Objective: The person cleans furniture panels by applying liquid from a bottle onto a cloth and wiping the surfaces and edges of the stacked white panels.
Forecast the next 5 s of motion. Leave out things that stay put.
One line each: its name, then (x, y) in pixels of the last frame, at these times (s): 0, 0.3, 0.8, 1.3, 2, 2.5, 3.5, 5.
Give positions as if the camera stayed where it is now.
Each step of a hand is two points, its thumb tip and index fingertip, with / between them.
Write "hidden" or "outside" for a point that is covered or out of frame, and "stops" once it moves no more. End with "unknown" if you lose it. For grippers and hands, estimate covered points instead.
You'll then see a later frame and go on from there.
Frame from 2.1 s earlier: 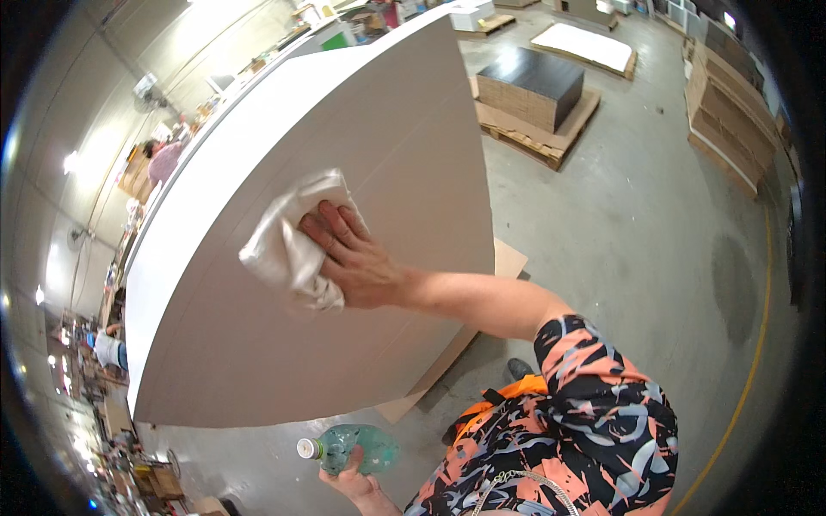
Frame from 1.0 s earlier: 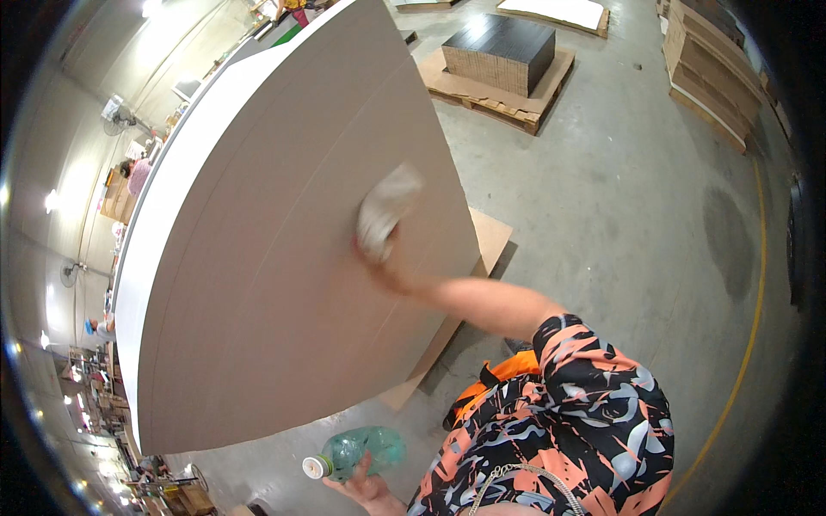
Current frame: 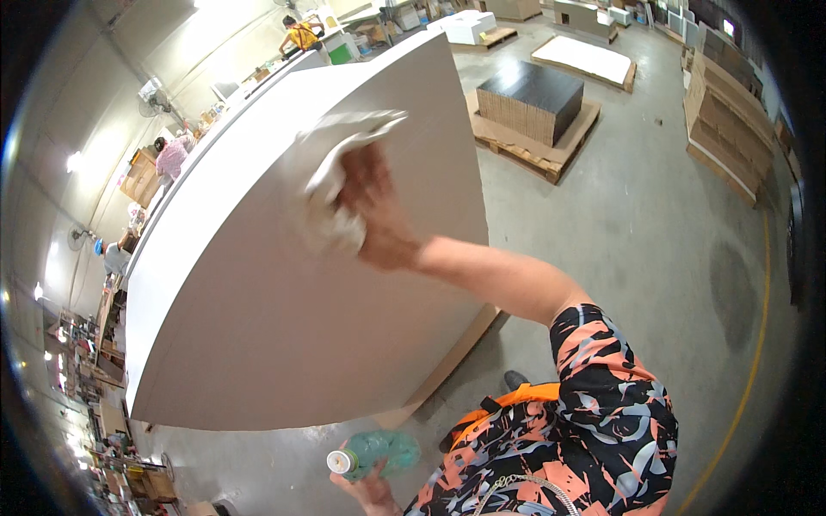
white cloth: (330, 174) (413, 80) (423, 138) (426, 135) (421, 189) (220, 400) (431, 356) (421, 393)
green plastic bottle: (376, 454) (380, 453) (393, 443) (385, 461) (380, 480) (380, 495) (381, 468) (332, 422)
left hand: (382, 456)/(354, 443) (386, 457)/(360, 444) (399, 442)/(375, 433) (394, 460)/(366, 453) (391, 475)/(361, 473) (388, 491)/(361, 489) (387, 468)/(366, 454) (329, 419)/(314, 405)
right hand: (330, 222)/(338, 162) (360, 108)/(411, 73) (383, 159)/(399, 136) (384, 159)/(391, 148) (378, 219)/(390, 197) (253, 411)/(236, 405) (445, 339)/(432, 329) (419, 378)/(407, 371)

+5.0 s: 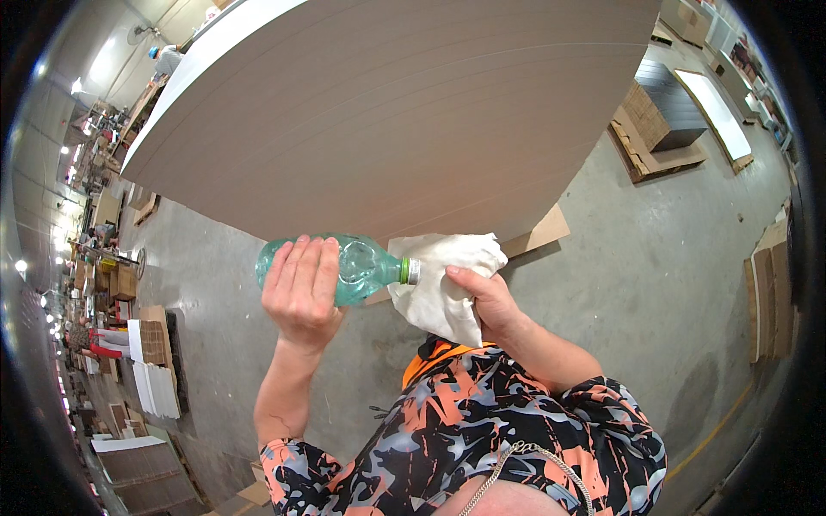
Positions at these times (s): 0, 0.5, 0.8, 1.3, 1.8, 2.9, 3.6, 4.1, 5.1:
white cloth: (441, 284) (441, 285) (441, 257) (397, 57) (473, 21) (258, 149) (265, 222) (554, 144) (510, 274)
green plastic bottle: (338, 270) (343, 264) (350, 299) (347, 325) (364, 316) (354, 356) (346, 353) (361, 343) (410, 255)
left hand: (335, 265)/(329, 241) (337, 259)/(335, 235) (353, 305)/(343, 290) (353, 332)/(341, 314) (369, 321)/(357, 303) (364, 357)/(340, 342) (355, 357)/(336, 338) (369, 349)/(355, 324) (390, 255)/(397, 228)
right hand: (451, 267)/(438, 254) (454, 267)/(434, 260) (472, 227)/(438, 223) (382, 100)/(388, 41) (412, 76)/(450, 17) (302, 157)/(269, 146) (285, 234)/(255, 225) (547, 173)/(550, 149) (519, 291)/(510, 252)

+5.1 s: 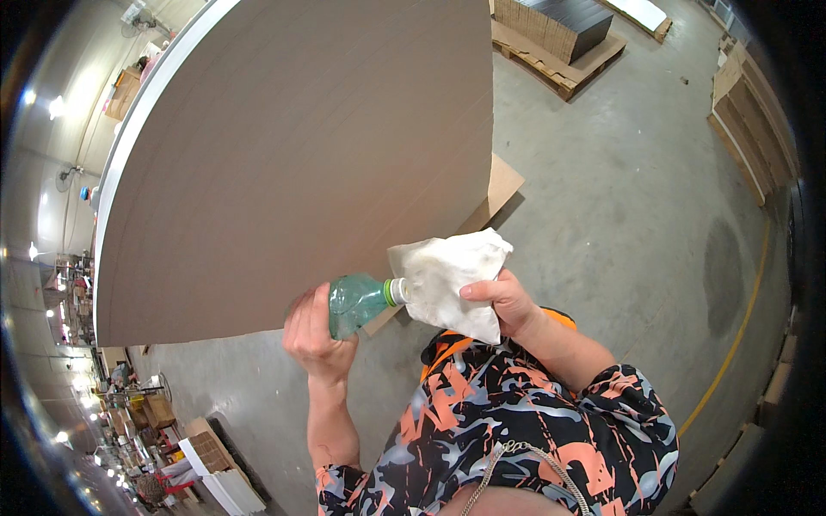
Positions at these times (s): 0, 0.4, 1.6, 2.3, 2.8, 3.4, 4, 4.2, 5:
white cloth: (449, 279) (441, 285) (439, 293) (496, 93) (481, 120) (433, 248) (385, 315) (365, 318) (315, 365)
green plastic bottle: (351, 303) (346, 290) (361, 298) (401, 356) (408, 344) (353, 372) (336, 404) (329, 409) (312, 396)
left hand: (335, 311)/(326, 288) (336, 290)/(330, 268) (359, 303)/(347, 283) (413, 359)/(394, 346) (417, 345)/(398, 334) (360, 377)/(348, 360) (341, 405)/(329, 391) (332, 411)/(323, 396) (311, 405)/(316, 381)
right hand: (463, 293)/(442, 255) (449, 298)/(426, 266) (454, 281)/(422, 270) (472, 106)/(476, 106) (454, 137)/(461, 139) (436, 249)/(430, 239) (380, 324)/(380, 312) (357, 329)/(357, 317) (329, 395)/(328, 354)

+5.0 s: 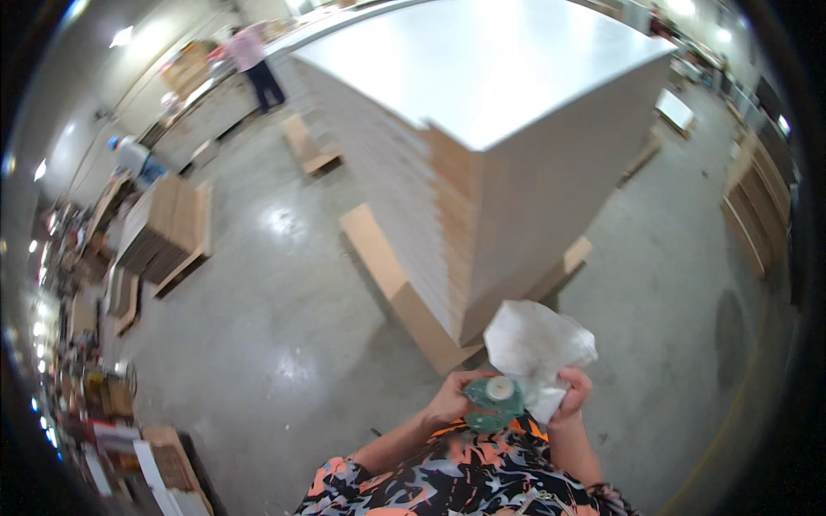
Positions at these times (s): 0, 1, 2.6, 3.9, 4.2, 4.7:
white cloth: (537, 348) (675, 350) (639, 105) (503, 45) (485, 58) (480, 68)
green plastic bottle: (493, 401) (658, 372) (653, 117) (519, 46) (500, 53) (491, 54)
left hand: (491, 413)/(502, 382) (662, 371)/(663, 363) (657, 118)/(648, 111) (522, 44)/(510, 45) (501, 53)/(492, 56) (486, 57)/(489, 62)
right hand: (566, 372)/(551, 334) (681, 379)/(671, 367) (678, 205)/(677, 204) (544, 86)/(543, 88) (507, 85)/(508, 85) (456, 112)/(449, 114)

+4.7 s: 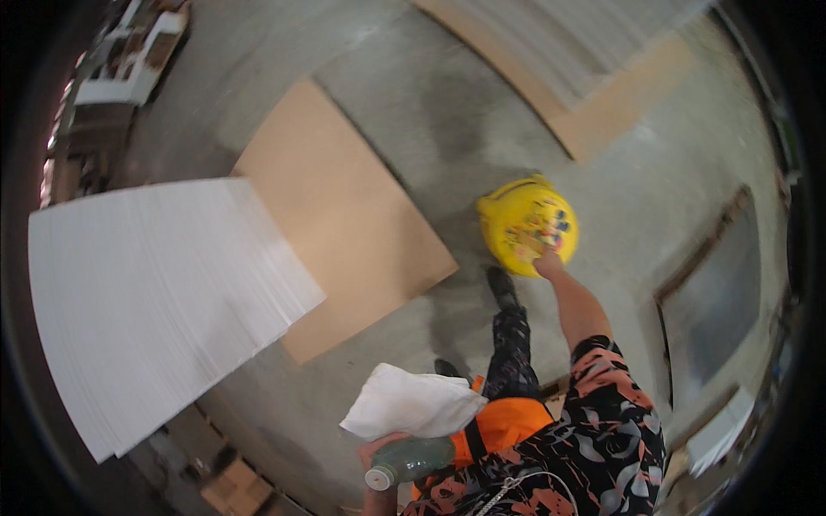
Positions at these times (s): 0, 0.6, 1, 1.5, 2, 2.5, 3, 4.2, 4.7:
white cloth: (410, 404) (414, 400) (331, 435) (297, 468) (250, 470) (207, 433) (167, 388) (173, 355) (195, 342)
green plastic bottle: (410, 459) (426, 448) (354, 466) (316, 476) (260, 476) (215, 443) (174, 400) (164, 356) (188, 346)
yellow plastic stool: (529, 227) (539, 248) (544, 284) (413, 386) (312, 363) (285, 403) (266, 401) (231, 355) (239, 334)
left hand: (399, 443)/(406, 435) (427, 451)/(420, 427) (352, 468)/(347, 451) (317, 476)/(305, 471) (261, 476)/(255, 472) (216, 444)/(211, 437) (175, 401)/(171, 393) (164, 356)/(168, 357) (187, 345)/(191, 346)
right hand: (535, 260)/(547, 242) (539, 280)/(553, 261) (544, 305)/(547, 300) (334, 386)/(332, 379) (305, 370)/(304, 361) (278, 394)/(279, 387) (265, 392)/(270, 388) (218, 349)/(228, 356) (225, 337)/(233, 337)

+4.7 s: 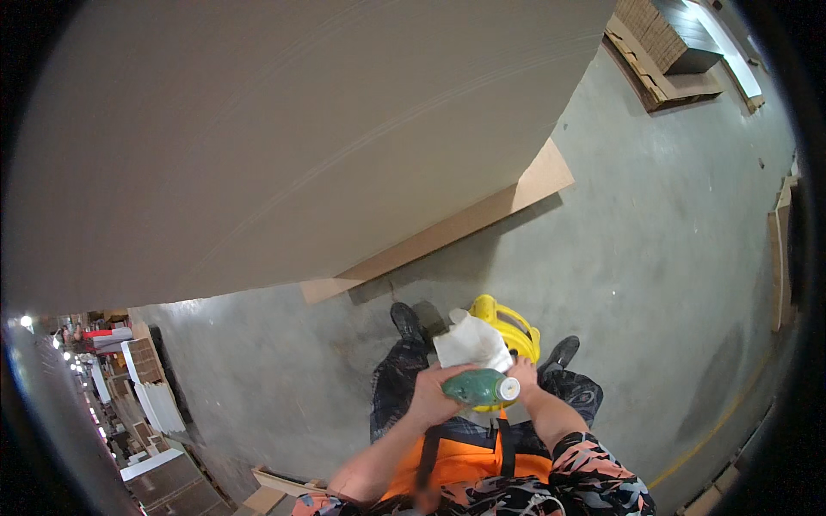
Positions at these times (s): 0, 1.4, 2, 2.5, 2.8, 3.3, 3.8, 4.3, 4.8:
white cloth: (472, 344) (452, 345) (459, 353) (488, 356) (480, 349) (478, 365) (473, 365) (471, 356) (466, 309)
green plastic bottle: (478, 388) (452, 380) (440, 392) (454, 380) (458, 373) (421, 356) (409, 347) (402, 342) (398, 303)
yellow plastic stool: (508, 338) hidden hidden hidden hidden hidden hidden hidden (460, 344)
left hand: (474, 395)/(479, 367) (457, 385)/(456, 364) (443, 402)/(437, 376) (460, 385)/(450, 357) (452, 383)/(453, 360) (401, 358)/(422, 346) (393, 345)/(413, 338) (382, 339)/(405, 332) (401, 307)/(389, 280)
right hand: (507, 373)/(512, 360) (492, 293)/(464, 308) (486, 371)/(471, 338) (495, 388)/(486, 345) (499, 369)/(485, 337) (491, 375)/(473, 334) (486, 374)/(469, 333) (486, 362)/(468, 328) (495, 301)/(478, 277)

